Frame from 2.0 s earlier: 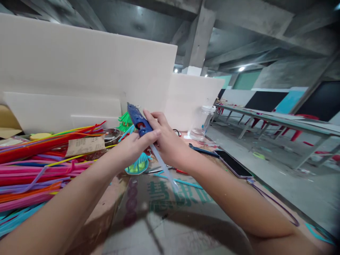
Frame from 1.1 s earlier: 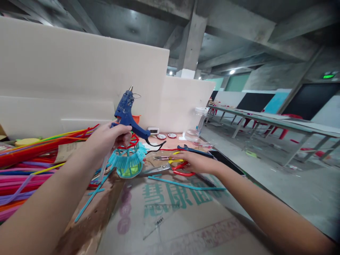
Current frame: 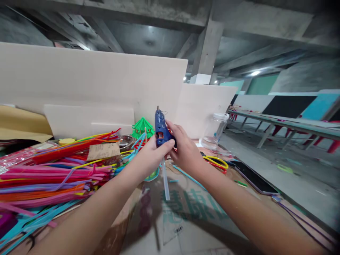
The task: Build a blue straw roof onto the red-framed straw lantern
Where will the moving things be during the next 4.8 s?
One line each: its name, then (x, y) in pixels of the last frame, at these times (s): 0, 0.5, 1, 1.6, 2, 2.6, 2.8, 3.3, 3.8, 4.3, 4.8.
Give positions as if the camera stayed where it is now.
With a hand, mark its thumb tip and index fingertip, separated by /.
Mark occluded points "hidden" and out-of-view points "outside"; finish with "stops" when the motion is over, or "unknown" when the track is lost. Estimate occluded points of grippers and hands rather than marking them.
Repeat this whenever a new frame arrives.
blue hot glue gun: (161, 127) (180, 126) (181, 135) (182, 138) (181, 138) (181, 138) (181, 138) (181, 138) (181, 138) (181, 138) (190, 127)
red-framed blue straw lantern: (150, 170) (150, 170) (150, 170) (154, 161) stops
left hand: (175, 142)/(171, 145) (137, 126)/(137, 128) unknown
right hand: (169, 145)/(165, 121) (173, 130)/(170, 133) (175, 140)/(172, 142) (176, 144)/(176, 145) (175, 144)/(176, 144) (175, 144)/(176, 144) (174, 144)/(175, 143) (174, 144)/(175, 143) (174, 143)/(176, 143) (175, 144)/(177, 144) (185, 132)/(182, 139)

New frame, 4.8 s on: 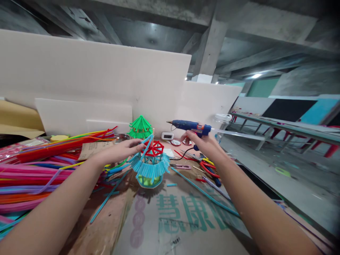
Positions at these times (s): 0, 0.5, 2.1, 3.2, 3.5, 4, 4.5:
blue hot glue gun: (191, 127) (179, 146) stops
long light blue straw: (205, 193) (205, 193) (205, 193) (204, 173) (188, 191) (183, 196) (182, 197)
right hand: (185, 132)/(182, 140) (179, 151)/(180, 151) (183, 152)/(184, 148) (181, 148)/(181, 149) (164, 148)/(168, 156) (164, 154)/(168, 162) (162, 154)/(166, 161)

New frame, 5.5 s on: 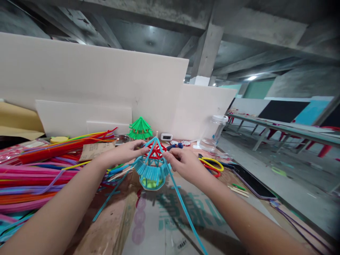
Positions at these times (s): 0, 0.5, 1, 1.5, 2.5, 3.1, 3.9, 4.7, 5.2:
long light blue straw: (179, 194) (182, 183) (181, 191) (171, 197) (176, 200) (175, 202) (169, 199) (167, 200) (165, 202)
left hand: (151, 149)/(149, 146) (151, 148)/(150, 146) (151, 148)/(149, 147) (151, 149)/(149, 147) (152, 148)/(152, 146) (152, 148)/(151, 146) (149, 144)/(148, 146) (147, 142)/(147, 142) (152, 143)/(150, 139)
right hand: (162, 154)/(170, 166) (165, 157)/(165, 152) (161, 158)/(158, 147) (158, 163)/(162, 159) (163, 146)/(164, 152) (156, 147)/(157, 152) (150, 146)/(154, 149) (155, 141)/(157, 150) (154, 144)/(155, 150)

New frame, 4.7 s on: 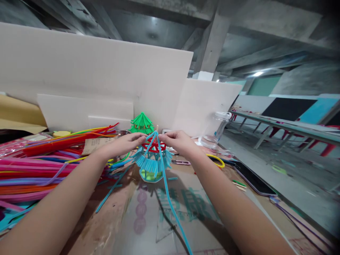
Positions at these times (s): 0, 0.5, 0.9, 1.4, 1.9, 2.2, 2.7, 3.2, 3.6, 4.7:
long light blue straw: (168, 194) (166, 196) (165, 196) (166, 197) (166, 198) (153, 198) (171, 197) (168, 196) (172, 195) (172, 197)
left hand: (149, 137)/(149, 138) (154, 138)/(152, 135) (156, 142)/(153, 137) (155, 143)/(153, 137) (154, 167)/(166, 168) (155, 171)/(163, 176) (146, 135)/(143, 131) (152, 149)/(150, 133) (150, 132)/(149, 133) (153, 135)/(155, 133)

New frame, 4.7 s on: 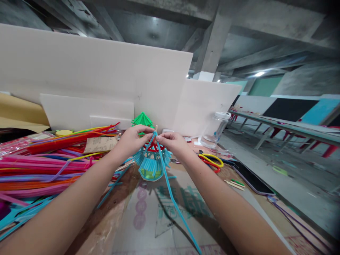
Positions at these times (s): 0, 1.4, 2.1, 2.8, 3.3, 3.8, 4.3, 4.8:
blue hot glue gun: hidden hidden hidden (174, 145) (178, 144) (178, 137) (181, 146) (175, 149)
red-framed blue straw lantern: (152, 158) (151, 159) (151, 158) (144, 155) stops
long light blue straw: (171, 194) (171, 195) (160, 190) stops
left hand: (153, 134)/(155, 133) (153, 134)/(154, 134) (151, 136)/(152, 133) (145, 139)/(147, 136) (139, 140)/(141, 134) (139, 141)/(143, 134) stops
right hand: (154, 137)/(156, 143) (153, 137)/(156, 143) (165, 135)/(169, 143) (165, 109)/(170, 122) (179, 151)/(181, 146) (180, 145)/(176, 144) (174, 153)/(172, 149) (169, 157)/(165, 150)

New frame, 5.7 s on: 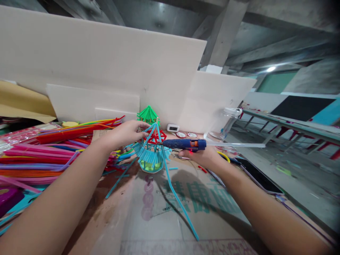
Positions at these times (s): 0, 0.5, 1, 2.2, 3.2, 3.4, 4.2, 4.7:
blue hot glue gun: (185, 145) (186, 145) (194, 135) (172, 131) (180, 134) stops
long light blue straw: (171, 185) (171, 185) (171, 185) (171, 185) (171, 185) (171, 181) (177, 179) (177, 178)
right hand: (177, 152)/(175, 146) (177, 154)/(174, 143) (187, 142)/(186, 140) (169, 134)/(171, 135) (186, 130)/(186, 139) (168, 148)/(169, 161) (163, 154)/(162, 144) (163, 153)/(162, 146)

